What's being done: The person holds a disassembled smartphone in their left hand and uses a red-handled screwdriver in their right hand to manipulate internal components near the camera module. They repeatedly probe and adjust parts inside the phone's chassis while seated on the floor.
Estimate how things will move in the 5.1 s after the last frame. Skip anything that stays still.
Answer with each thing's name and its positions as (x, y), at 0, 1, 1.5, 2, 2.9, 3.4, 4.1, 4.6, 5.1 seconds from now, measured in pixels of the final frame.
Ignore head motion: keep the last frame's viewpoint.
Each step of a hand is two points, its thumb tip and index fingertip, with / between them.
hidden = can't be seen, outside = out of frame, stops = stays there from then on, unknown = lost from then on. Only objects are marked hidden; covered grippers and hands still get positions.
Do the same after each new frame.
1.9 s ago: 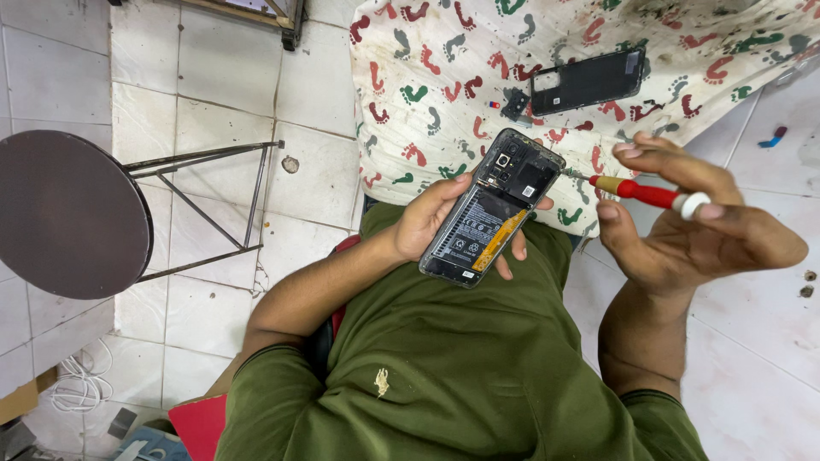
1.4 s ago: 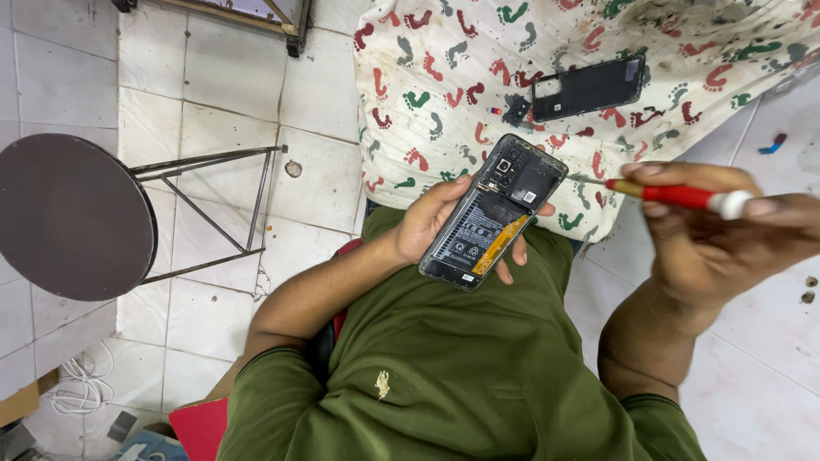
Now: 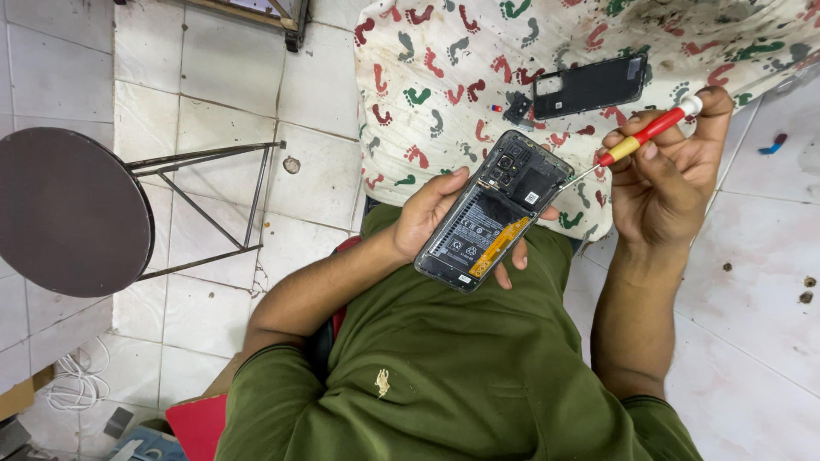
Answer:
opened smartphone with exposed battery: (495, 211) (505, 172) (498, 215) (501, 212) (502, 217) (503, 219) (502, 223) (502, 218) (504, 217)
red and yellow screwdriver: (633, 143) (634, 176) (635, 194) (571, 186) (548, 199) (564, 205) (573, 199) (568, 185) (599, 134)
left hand: (465, 167)/(538, 188) (402, 108)/(504, 117) (463, 141)/(537, 141) (470, 123)/(552, 137) (474, 129)/(544, 144) (478, 143)/(546, 139) (477, 153)/(543, 141) (468, 140)/(544, 144) (463, 135)/(547, 143)
right hand: (652, 139)/(701, 103) (545, 235)/(539, 209) (612, 212)/(606, 189) (565, 197)/(647, 202) (539, 213)/(620, 205) (542, 207)/(657, 218) (565, 209)/(663, 208) (567, 188)/(666, 179) (611, 135)/(683, 96)

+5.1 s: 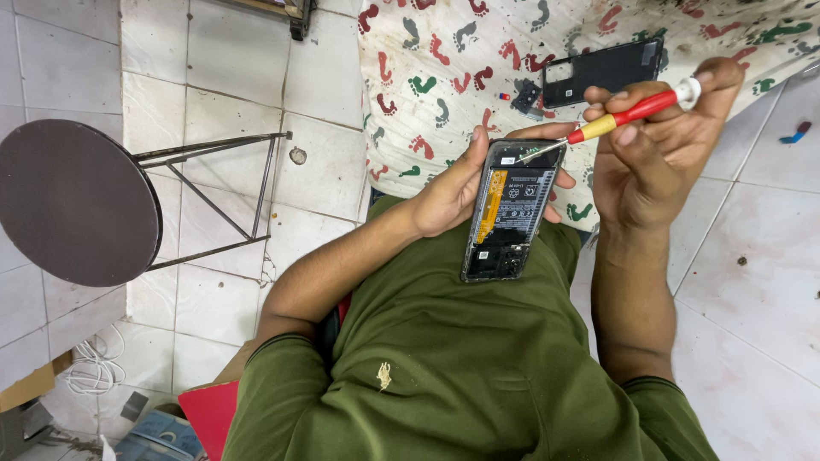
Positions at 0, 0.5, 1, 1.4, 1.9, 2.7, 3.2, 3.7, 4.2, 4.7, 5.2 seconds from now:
red and yellow screwdriver: (611, 123) (594, 164) (576, 178) (574, 172) (584, 161) (573, 163) (563, 171) (582, 170) (572, 125) (574, 124) (577, 120)
right hand: (624, 124)/(701, 83) (595, 167)/(696, 167) (553, 192)/(648, 206) (557, 177)/(656, 186) (570, 176)/(678, 179) (554, 187)/(658, 180) (549, 190)/(637, 185) (596, 174)/(682, 162) (591, 122)/(641, 82) (592, 123)/(646, 82) (593, 121)/(649, 79)

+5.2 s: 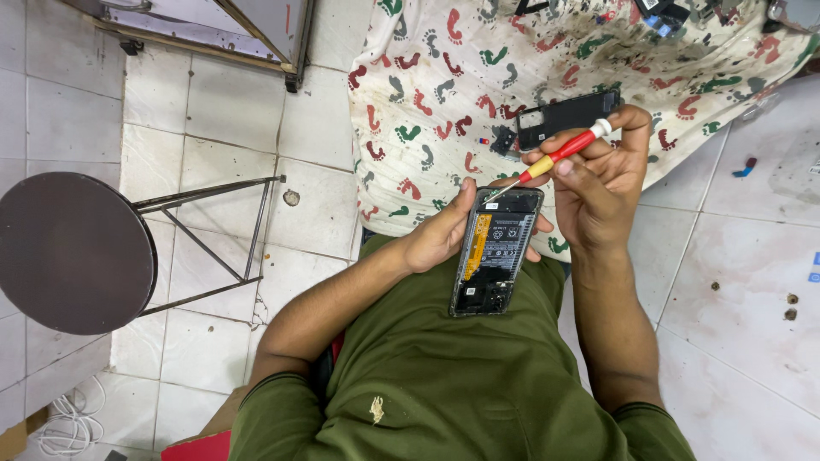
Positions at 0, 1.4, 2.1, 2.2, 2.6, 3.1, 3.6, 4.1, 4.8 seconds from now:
red and yellow screwdriver: (551, 160) (556, 210) (559, 219) (564, 203) (557, 217) (568, 206) (610, 179) (568, 161) (565, 158)
left hand: (463, 175)/(541, 184) (458, 178)/(537, 177) (461, 176)/(535, 178) (460, 178)/(538, 179) (461, 179)/(536, 179) (458, 180)/(536, 179) (460, 177)/(539, 175) (454, 175)/(536, 166) (454, 178)/(524, 151)
right hand: (565, 160)/(612, 122) (543, 220)/(632, 228) (553, 212)/(635, 209) (555, 214)/(642, 211) (549, 215)/(638, 212) (555, 211)/(648, 210) (615, 176)/(699, 159) (574, 165)/(627, 136) (572, 161)/(629, 138)

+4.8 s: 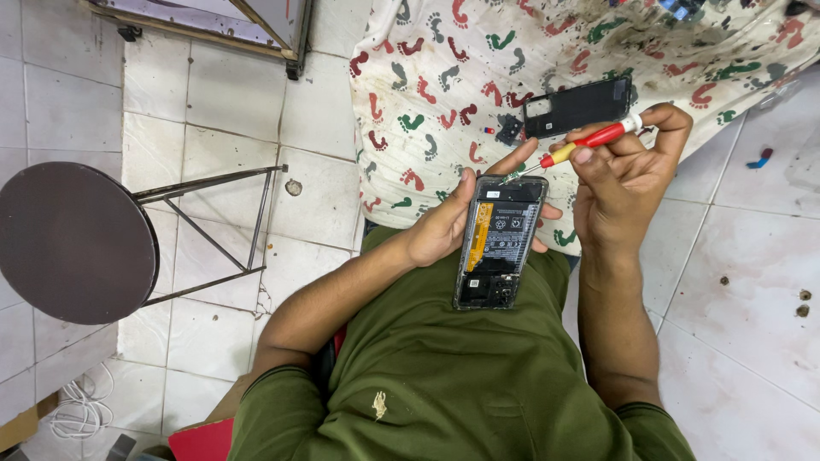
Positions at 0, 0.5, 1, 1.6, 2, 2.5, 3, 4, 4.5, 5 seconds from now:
red and yellow screwdriver: (573, 149) (584, 150) (605, 161) (601, 170) (596, 193) (588, 199) (587, 201) (579, 200) (566, 213) (558, 220)
left hand: (459, 169)/(531, 140) (461, 168)/(537, 150) (459, 171)/(542, 164) (457, 168)/(542, 169) (458, 169)/(539, 168) (459, 164)/(540, 160) (459, 165)/(541, 163) (460, 172)/(539, 171) (454, 173)/(531, 172) (452, 169)/(529, 168)
right hand: (580, 151)/(639, 127) (594, 150)/(650, 127) (615, 161)/(684, 140) (607, 169)/(682, 163) (588, 196)/(678, 208) (579, 201)/(666, 217) (582, 207)/(662, 218) (576, 210)/(653, 213) (559, 216)/(642, 218) (542, 218)/(627, 216)

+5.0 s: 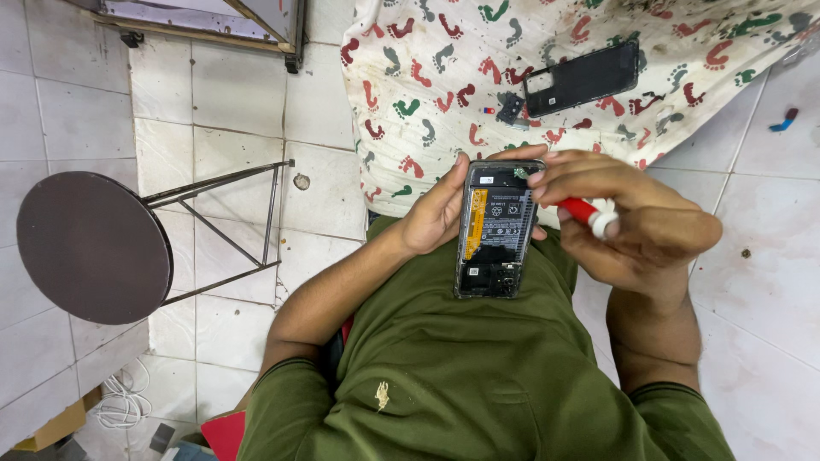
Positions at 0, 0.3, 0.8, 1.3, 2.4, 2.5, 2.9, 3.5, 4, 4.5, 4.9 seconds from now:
red and yellow screwdriver: (564, 200) (556, 203) (564, 182) (582, 128) (601, 134) (612, 132) (596, 138) (641, 169) (627, 180) (582, 192) (578, 186)
right hand: (548, 199)/(635, 192) (545, 209)/(625, 214) (543, 197)/(633, 181) (594, 128)/(653, 89) (606, 140)/(664, 101) (618, 141)/(674, 96) (609, 139)/(677, 102) (638, 171)/(737, 174) (615, 182)/(708, 197) (575, 205)/(638, 206) (572, 204)/(626, 209)

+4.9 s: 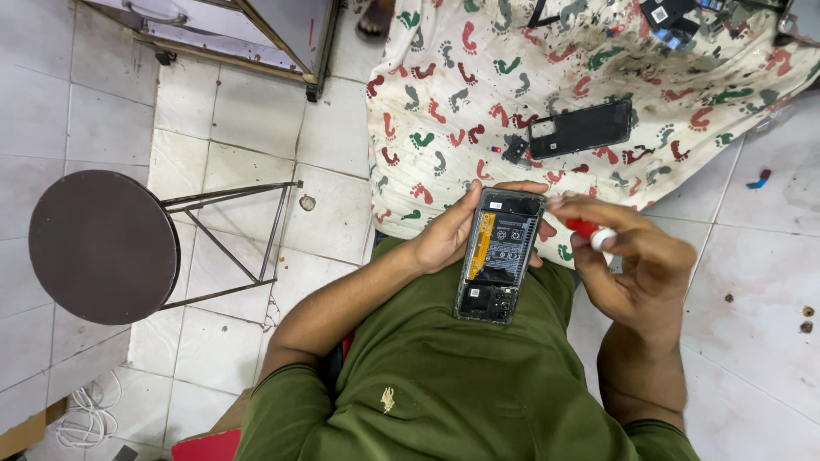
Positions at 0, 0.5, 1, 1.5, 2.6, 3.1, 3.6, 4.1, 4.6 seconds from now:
red and yellow screwdriver: (573, 223) (587, 214) (589, 206) (595, 207) (605, 204) (620, 167) (613, 205) (596, 220) (584, 230)
right hand: (567, 240)/(617, 246) (578, 220)/(651, 211) (569, 227)/(642, 225) (587, 220)/(666, 221) (587, 218)/(677, 216) (628, 173)/(673, 148) (622, 209)/(691, 214) (595, 228)/(666, 236) (566, 231)/(644, 250)

